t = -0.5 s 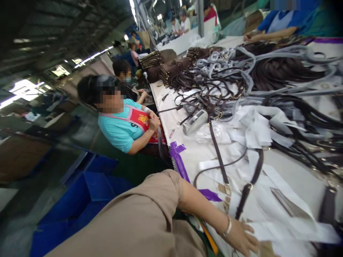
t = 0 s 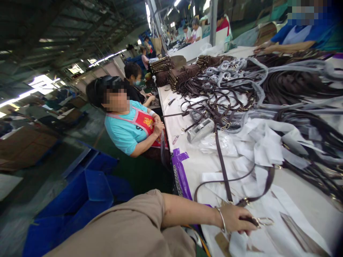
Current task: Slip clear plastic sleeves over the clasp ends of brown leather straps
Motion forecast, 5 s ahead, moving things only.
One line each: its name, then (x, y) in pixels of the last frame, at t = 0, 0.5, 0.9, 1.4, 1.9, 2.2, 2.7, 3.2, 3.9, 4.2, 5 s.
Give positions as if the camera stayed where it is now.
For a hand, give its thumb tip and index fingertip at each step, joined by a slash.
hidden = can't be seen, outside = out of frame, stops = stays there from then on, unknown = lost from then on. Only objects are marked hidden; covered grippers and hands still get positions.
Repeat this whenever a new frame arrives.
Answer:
brown leather strap with gold clasps: (263, 193) (260, 195) (241, 214) (235, 215) (240, 221) (237, 220) (231, 220) (229, 216) (236, 219) (236, 229) (239, 225)
left hand: (258, 232)/(259, 230) (264, 223)/(266, 229) outside outside outside outside outside outside outside outside outside

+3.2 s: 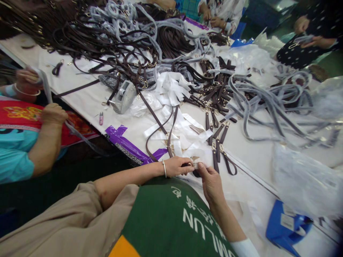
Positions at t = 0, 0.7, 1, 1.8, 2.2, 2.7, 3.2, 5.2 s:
brown leather strap with gold clasps: (169, 145) (173, 144) (174, 148) (175, 145) (177, 144) (177, 144) (173, 146) (183, 151)
long clear plastic sleeve: (197, 163) (209, 160) (207, 163) (200, 166) (202, 163) (205, 165) (203, 165) (221, 190)
left hand: (194, 169)/(192, 170) (190, 167)/(195, 161) (196, 169)/(195, 172) (194, 172)/(200, 163) (193, 171)/(197, 159) (190, 175)/(196, 164) (191, 171)/(188, 170) (194, 193)/(197, 195)
right hand: (201, 165)/(198, 164) (206, 165)/(203, 165) (201, 168)/(199, 170) (198, 171)/(193, 173) (199, 169)/(197, 170) (201, 169)/(200, 172) (196, 171)/(192, 171) (264, 177)/(246, 165)

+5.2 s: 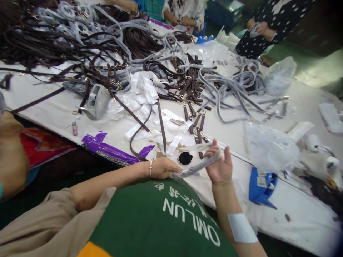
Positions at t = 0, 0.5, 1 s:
brown leather strap with gold clasps: (164, 143) (156, 141) (159, 138)
long clear plastic sleeve: (198, 166) (204, 198) (181, 175)
left hand: (177, 176)/(180, 178) (154, 169)/(150, 169) (156, 169)/(156, 163)

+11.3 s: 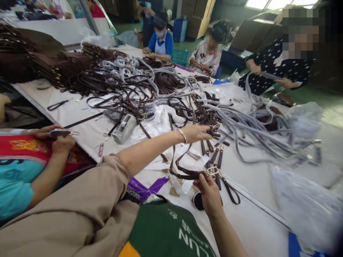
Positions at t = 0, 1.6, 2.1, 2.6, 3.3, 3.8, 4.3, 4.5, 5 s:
brown leather strap with gold clasps: (185, 172) (184, 157) (188, 156) (183, 166) (187, 163) (187, 166) (182, 164) (184, 162) (189, 166)
long clear plastic sleeve: hidden (202, 164) (206, 191) (201, 195) (207, 202) (210, 206) (210, 202) stops
left hand: (209, 138)/(210, 130) (175, 162)/(175, 166) (186, 173)/(185, 178) (192, 201)/(192, 199) (203, 198)/(196, 198) (212, 210)/(205, 208) (192, 205)/(191, 202) (191, 199)/(192, 198) (197, 199)/(195, 194)
right hand: (201, 174)/(199, 171) (202, 165)/(202, 170) (217, 193)/(199, 195) (205, 193)/(198, 191) (219, 209)/(212, 199) (216, 211)/(211, 205) (223, 210)/(221, 209) (224, 208)/(222, 208) (218, 200)/(217, 200)

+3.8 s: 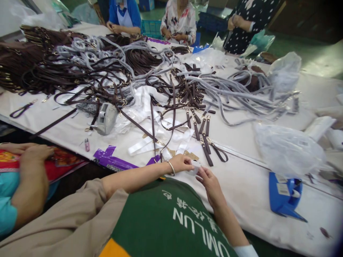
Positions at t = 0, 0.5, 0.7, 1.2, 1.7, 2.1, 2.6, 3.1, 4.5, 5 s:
long clear plastic sleeve: (195, 167) (196, 164) (197, 164) (196, 162) (196, 164) (194, 164) (194, 164) (193, 161) (194, 163) (235, 180)
left hand: (196, 169)/(191, 170) (184, 173)/(183, 171) (182, 168)/(183, 168) (181, 164)/(182, 161) (185, 174)/(189, 174) (186, 169)/(187, 175) (185, 166)/(186, 175) (188, 164)/(187, 174) (187, 171)/(193, 168) (163, 161)/(163, 164)
right hand: (200, 169)/(196, 166) (208, 167)/(206, 167) (208, 166)/(207, 166) (202, 161)/(201, 161) (203, 163)/(201, 163) (201, 164)/(199, 163) (202, 163)/(199, 163) (193, 166)/(191, 166) (191, 171)/(186, 167) unknown

